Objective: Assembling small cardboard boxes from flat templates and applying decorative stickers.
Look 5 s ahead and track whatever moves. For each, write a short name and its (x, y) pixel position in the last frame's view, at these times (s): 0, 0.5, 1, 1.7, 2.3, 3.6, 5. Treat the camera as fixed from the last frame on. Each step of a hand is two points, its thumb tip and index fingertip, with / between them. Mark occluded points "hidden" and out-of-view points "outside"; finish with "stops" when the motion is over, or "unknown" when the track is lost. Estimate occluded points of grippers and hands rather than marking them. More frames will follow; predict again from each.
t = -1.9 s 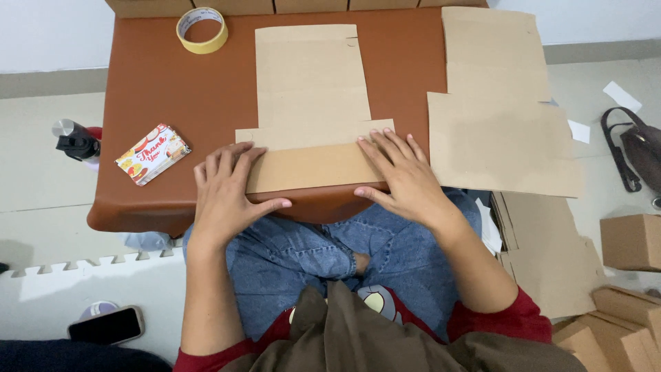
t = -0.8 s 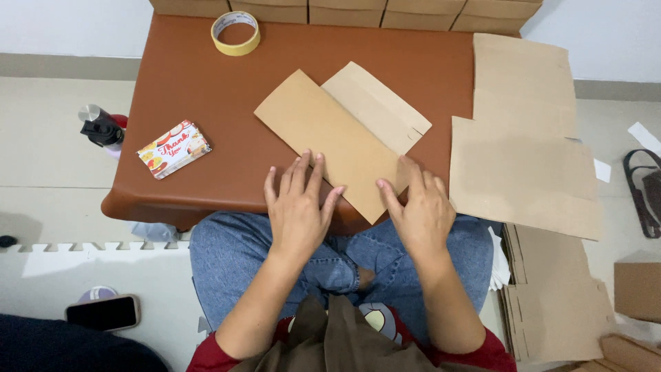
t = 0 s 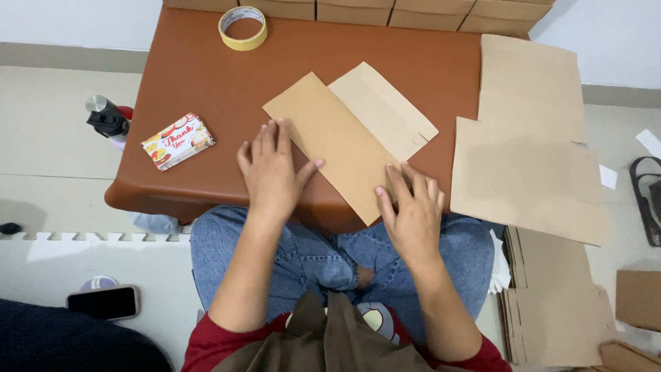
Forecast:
brown cardboard box template: (349, 142) (340, 147) (338, 145) (340, 138) (368, 131) (325, 139) (322, 131)
left hand: (323, 164)/(285, 122) (328, 165)/(306, 133) (339, 167)/(338, 134) (369, 198)/(372, 166) (306, 175)/(305, 155) (305, 193)/(325, 156) (307, 201)/(314, 146)
right hand: (375, 188)/(386, 168) (379, 187)/(401, 164) (369, 162)/(383, 135) (381, 189)/(391, 154) (435, 155)/(445, 134) (364, 134)/(364, 118) (405, 141)/(400, 130)

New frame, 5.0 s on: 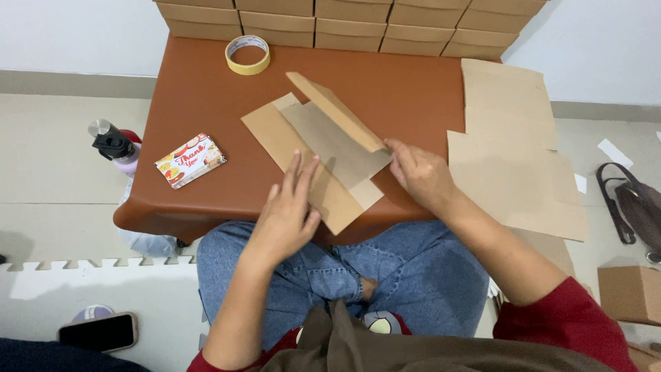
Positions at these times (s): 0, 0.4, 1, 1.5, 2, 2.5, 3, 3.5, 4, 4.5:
brown cardboard box template: (322, 147) (334, 115) (358, 122) (352, 135) (358, 136) (355, 138) (356, 139) (352, 137) stops
left hand: (312, 212)/(317, 160) (348, 196)/(369, 165) (307, 165)/(314, 159) (328, 221)/(328, 203) (380, 230)/(383, 195) (378, 206)/(374, 204) (385, 197)/(379, 153) (385, 198)/(375, 167) stops
right hand: (397, 154)/(392, 144) (392, 87)/(393, 63) (423, 184)/(417, 174) (422, 214)/(412, 199) (371, 252)/(379, 221) (393, 200)/(393, 172) (390, 196)/(416, 153) (400, 184)/(381, 156) (381, 151)/(392, 125) (381, 150)/(389, 118)

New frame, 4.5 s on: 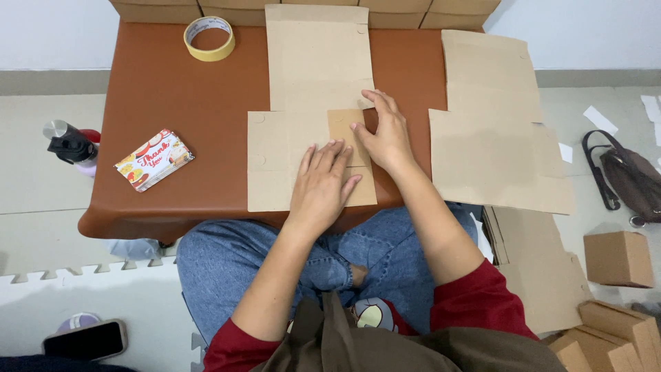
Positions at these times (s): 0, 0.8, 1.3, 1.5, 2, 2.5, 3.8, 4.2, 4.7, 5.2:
brown cardboard box template: (319, 114) (319, 114) (315, 133) (313, 134) (310, 128) (309, 135) (314, 128) (312, 127) (324, 122) (323, 124)
left hand: (360, 179)/(349, 150) (363, 179)/(350, 150) (363, 197)/(357, 168) (362, 198)/(355, 169) (357, 193)/(349, 162) (359, 199)/(352, 169) (299, 204)/(302, 179) (295, 191)/(256, 161) (309, 199)/(315, 158) (305, 149)/(277, 110)
right hand: (355, 128)/(363, 93) (350, 87)/(362, 64) (352, 103)/(345, 70) (343, 102)/(340, 65) (309, 57)/(333, 31) (321, 110)/(342, 84) (350, 225)/(348, 183) stops

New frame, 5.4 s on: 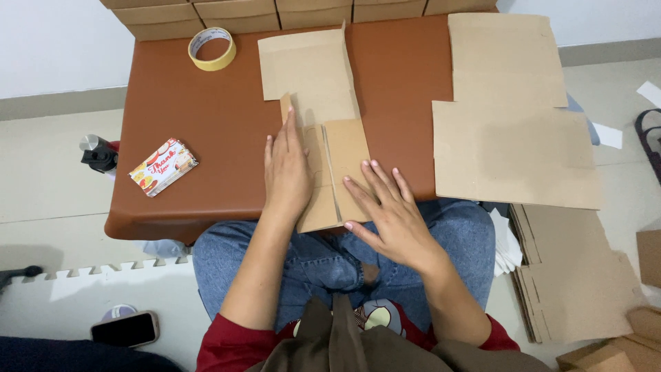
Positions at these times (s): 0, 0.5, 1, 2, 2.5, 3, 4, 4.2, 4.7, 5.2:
brown cardboard box template: (319, 126) (318, 125) (319, 126) (325, 126) (330, 131) (347, 114) (340, 120) (334, 123) stops
left hand: (302, 153)/(288, 110) (287, 112)/(278, 91) (297, 107)/(284, 79) (293, 67)/(280, 38) (266, 63)/(270, 60) (244, 120)/(238, 120) (400, 166)/(395, 168) (398, 171)/(391, 179) stops
right hand: (347, 225)/(344, 182) (345, 225)/(343, 182) (344, 226)/(343, 183) (346, 226)/(347, 182) (389, 216)/(375, 201) (473, 109)/(457, 103) (428, 154)/(424, 154) (418, 163)/(411, 163) stops

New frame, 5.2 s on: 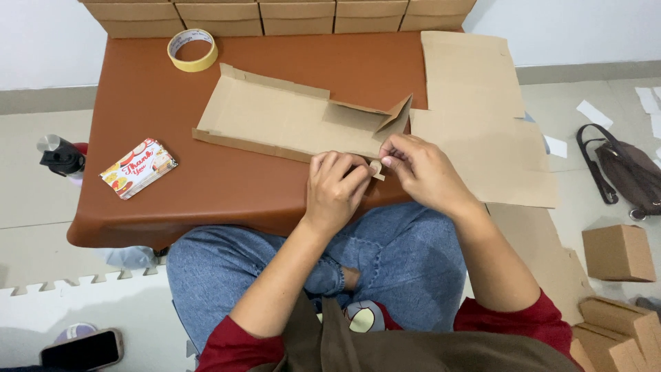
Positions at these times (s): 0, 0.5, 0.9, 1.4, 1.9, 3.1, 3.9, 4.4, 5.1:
brown cardboard box template: (308, 122) (310, 119) (312, 120) (314, 117) (316, 113) (299, 149) (297, 135) (297, 135) (302, 137)
left hand: (371, 168)/(367, 175) (370, 172)/(369, 171) (370, 176)/(368, 168) (372, 180)/(371, 168) (374, 178)/(369, 173) (319, 226)/(309, 217) (305, 210)/(301, 204) stops
right hand: (388, 162)/(387, 164) (382, 181)/(382, 165) (385, 180)/(384, 173) (389, 167)/(387, 170) (385, 163)/(387, 169) (351, 187)/(344, 185) (317, 203)/(319, 210) stops

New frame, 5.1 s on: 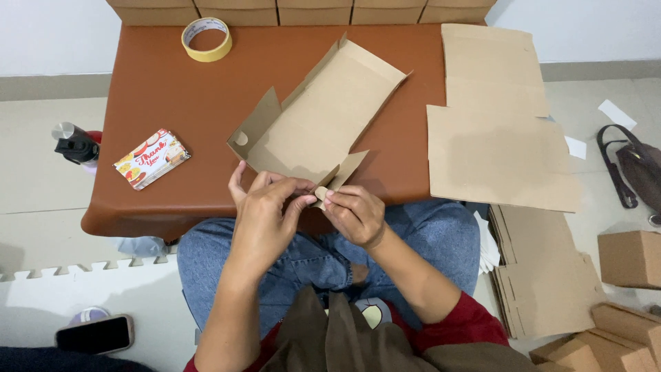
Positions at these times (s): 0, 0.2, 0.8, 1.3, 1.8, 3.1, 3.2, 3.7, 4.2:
brown cardboard box template: (313, 127) (311, 126) (312, 124) (313, 123) (318, 124) (313, 110) (312, 110) (312, 110) (309, 115)
left hand: (312, 198)/(311, 191) (312, 197)/(311, 189) (322, 211)/(309, 188) (320, 200)/(312, 187) (299, 188)/(300, 186) (313, 171)/(312, 175) stops
right hand: (325, 193)/(329, 203) (326, 192)/(331, 203) (333, 183)/(329, 166) (327, 188)/(322, 182) (356, 165)/(351, 153) (325, 149)/(327, 156) (324, 151)/(325, 155) stops

